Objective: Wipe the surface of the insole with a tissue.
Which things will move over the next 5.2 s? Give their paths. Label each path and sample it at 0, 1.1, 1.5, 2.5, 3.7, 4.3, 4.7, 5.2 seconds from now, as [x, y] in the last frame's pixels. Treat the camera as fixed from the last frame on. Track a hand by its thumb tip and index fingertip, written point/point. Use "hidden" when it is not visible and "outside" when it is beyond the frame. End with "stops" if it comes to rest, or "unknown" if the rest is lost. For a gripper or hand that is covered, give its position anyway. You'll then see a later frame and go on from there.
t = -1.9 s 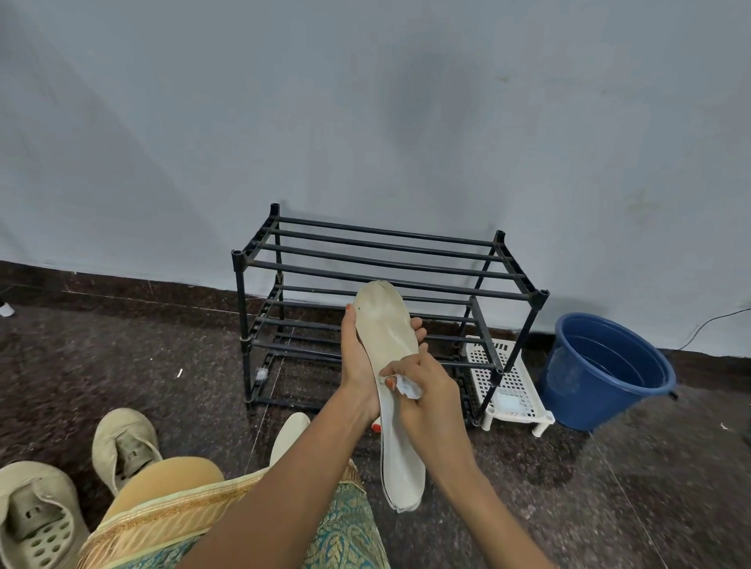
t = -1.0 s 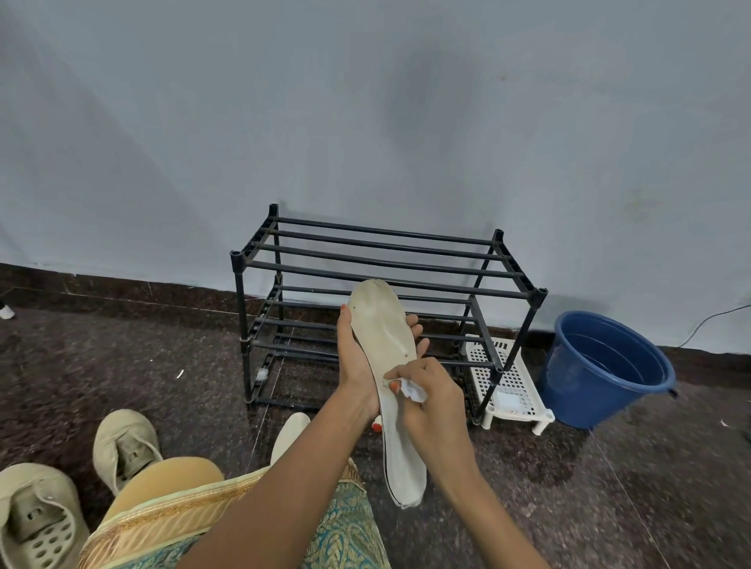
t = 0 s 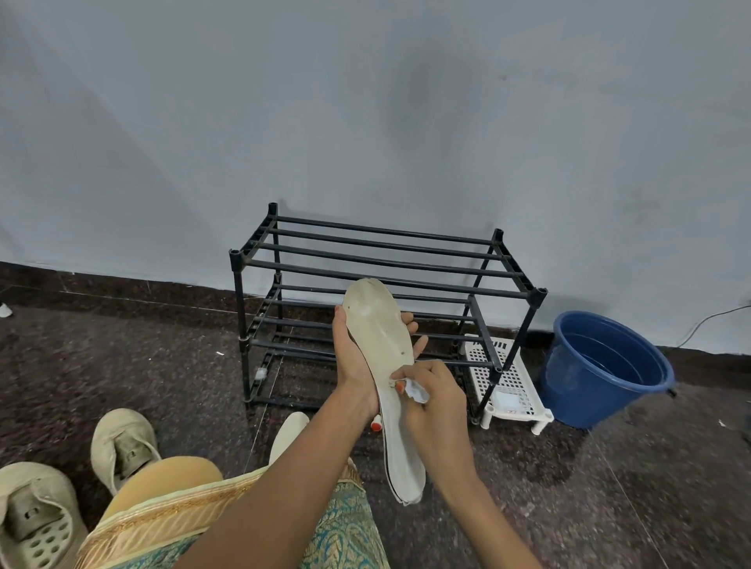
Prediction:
beige shoe insole: [388, 377] [392, 380] [397, 381] [388, 379] [399, 376] [400, 346] stops
crumpled white tissue: [414, 389] [427, 386] [430, 365] [405, 378] [426, 381] [411, 367] [409, 371] [408, 387]
left hand: [349, 302]/[406, 309] [353, 303]/[414, 313] [358, 302]/[423, 318] [351, 304]/[416, 310] [355, 302]/[428, 321] [364, 302]/[444, 335] [368, 304]/[439, 337] [366, 304]/[429, 330]
right hand: [403, 387]/[388, 375] [414, 380]/[402, 372] [416, 360]/[406, 352] [392, 372]/[377, 366] [397, 373]/[396, 367] [392, 362]/[379, 354] [393, 366]/[378, 354] [385, 379]/[374, 371]

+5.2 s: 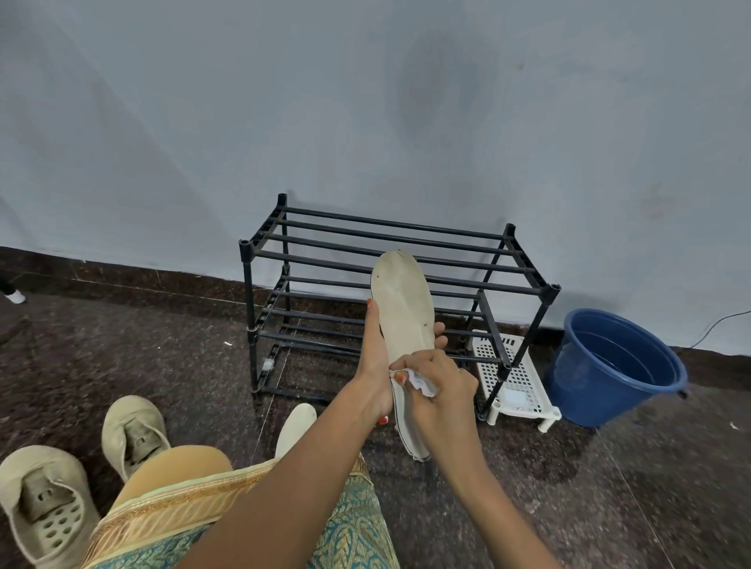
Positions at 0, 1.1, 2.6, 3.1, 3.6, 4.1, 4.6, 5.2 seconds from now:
crumpled white tissue: [419, 381] [416, 376] [421, 380] [429, 372] [432, 384] [432, 393] [436, 381] [443, 372]
right hand: [395, 373]/[384, 364] [399, 372]/[383, 362] [404, 374]/[392, 367] [416, 370]/[405, 361] [417, 380]/[404, 371] [416, 386]/[404, 377] [421, 376]/[410, 365] [430, 363]/[420, 355]

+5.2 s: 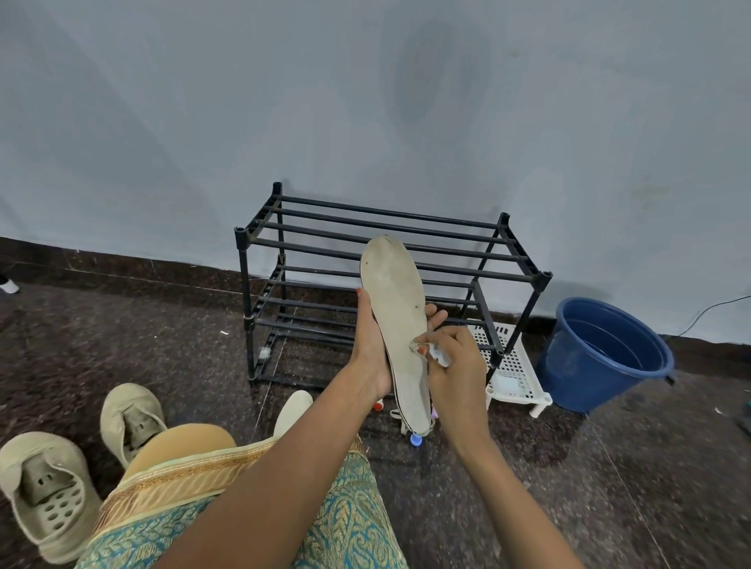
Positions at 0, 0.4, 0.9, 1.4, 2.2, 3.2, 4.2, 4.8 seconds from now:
beige shoe insole: [400, 325] [399, 325] [397, 325] [399, 324] [391, 327] [400, 325] [407, 298] [400, 294]
crumpled white tissue: [437, 354] [440, 375] [424, 371] [415, 363] [414, 382] [438, 356] [442, 320] [427, 324]
left hand: [366, 284]/[440, 311] [365, 285]/[432, 303] [362, 286]/[430, 304] [367, 285]/[434, 308] [352, 287]/[421, 306] [365, 287]/[438, 304] [381, 281]/[446, 304] [377, 283]/[428, 304]
right hand: [424, 346]/[414, 339] [427, 370]/[416, 358] [410, 361]/[398, 354] [399, 353]/[389, 345] [392, 371]/[381, 366] [416, 342]/[412, 338] [422, 309]/[421, 306] [409, 316]/[403, 308]

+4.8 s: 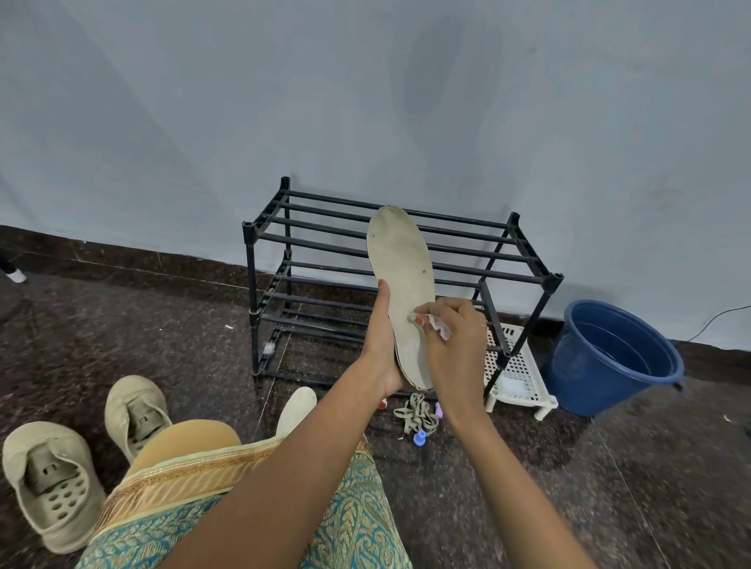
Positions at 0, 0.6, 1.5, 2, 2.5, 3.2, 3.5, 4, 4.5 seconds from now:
crumpled white tissue: [437, 325] [433, 343] [424, 356] [425, 349] [425, 368] [435, 365] [432, 361] [438, 364] [441, 382]
left hand: [387, 282]/[438, 304] [381, 282]/[442, 312] [379, 282]/[439, 315] [382, 284]/[442, 319] [377, 281]/[440, 313] stops
right hand: [418, 316]/[413, 308] [413, 333]/[402, 323] [403, 349]/[393, 341] [405, 343]/[394, 335] [408, 361]/[394, 354] [413, 355]/[404, 348] [413, 352]/[403, 342] [418, 353]/[409, 346] [425, 371]/[414, 361]

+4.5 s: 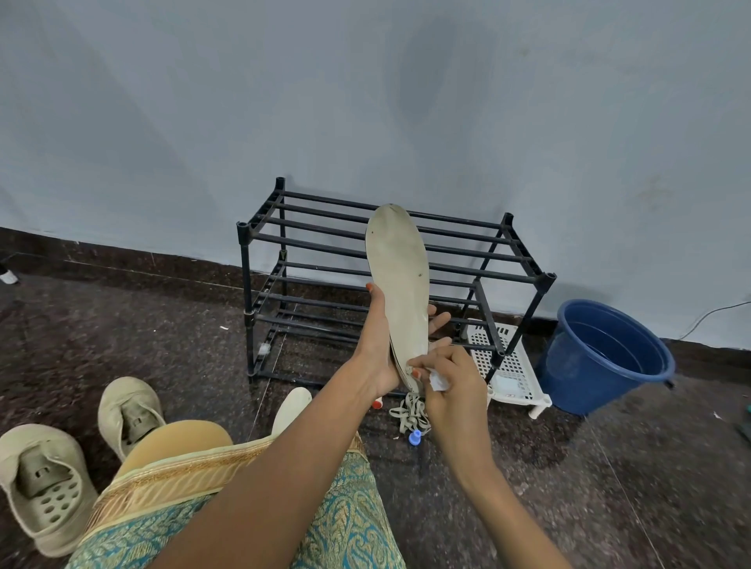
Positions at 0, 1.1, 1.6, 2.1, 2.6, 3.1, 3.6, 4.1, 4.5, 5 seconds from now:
beige shoe insole: [404, 293] [407, 293] [399, 291] [391, 288] [393, 285] [381, 285] [381, 284] [385, 286] [389, 288] [393, 292]
crumpled white tissue: [435, 380] [442, 354] [441, 366] [440, 377] [439, 373] [429, 385] [423, 385] [423, 377] [420, 379] [421, 388]
left hand: [376, 282]/[439, 311] [376, 280]/[442, 316] [371, 279]/[434, 306] [361, 279]/[428, 301] [362, 277]/[430, 299] [350, 276]/[417, 284] [350, 275]/[418, 283] [354, 275]/[425, 288] [359, 279]/[428, 297] [361, 279]/[428, 300]
right hand: [419, 370]/[408, 360] [426, 346]/[417, 333] [425, 358]/[415, 346] [425, 369]/[411, 357] [426, 365]/[415, 351] [409, 374]/[399, 364] [406, 372]/[396, 362] [406, 365]/[396, 351] [401, 368]/[391, 355] [399, 377]/[388, 368]

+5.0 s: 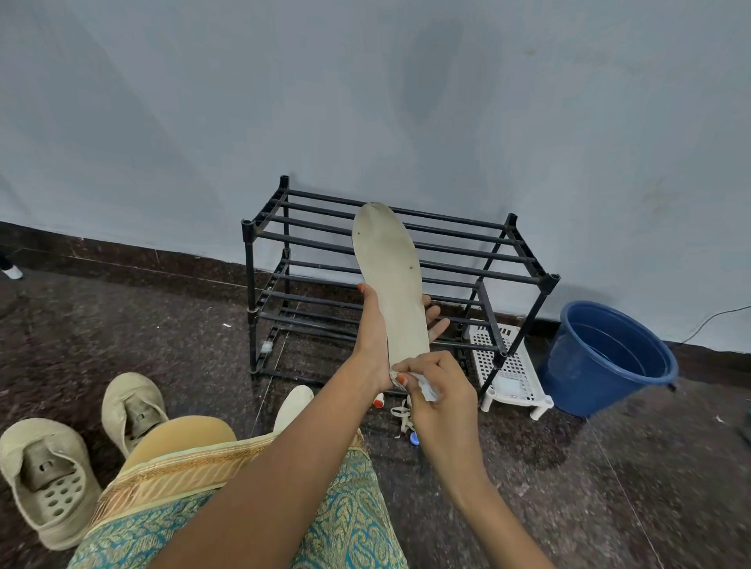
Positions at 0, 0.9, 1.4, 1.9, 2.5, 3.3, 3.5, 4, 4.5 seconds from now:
crumpled white tissue: [424, 387] [423, 381] [423, 384] [423, 382] [428, 392] [438, 367] [434, 378] [440, 374] [439, 370]
right hand: [402, 376]/[391, 367] [400, 369]/[389, 365] [400, 372]/[388, 366] [400, 370]/[388, 364] [409, 378]/[395, 371] [423, 360]/[412, 349] [418, 370]/[408, 359] [428, 369]/[415, 354] [426, 362]/[415, 352]

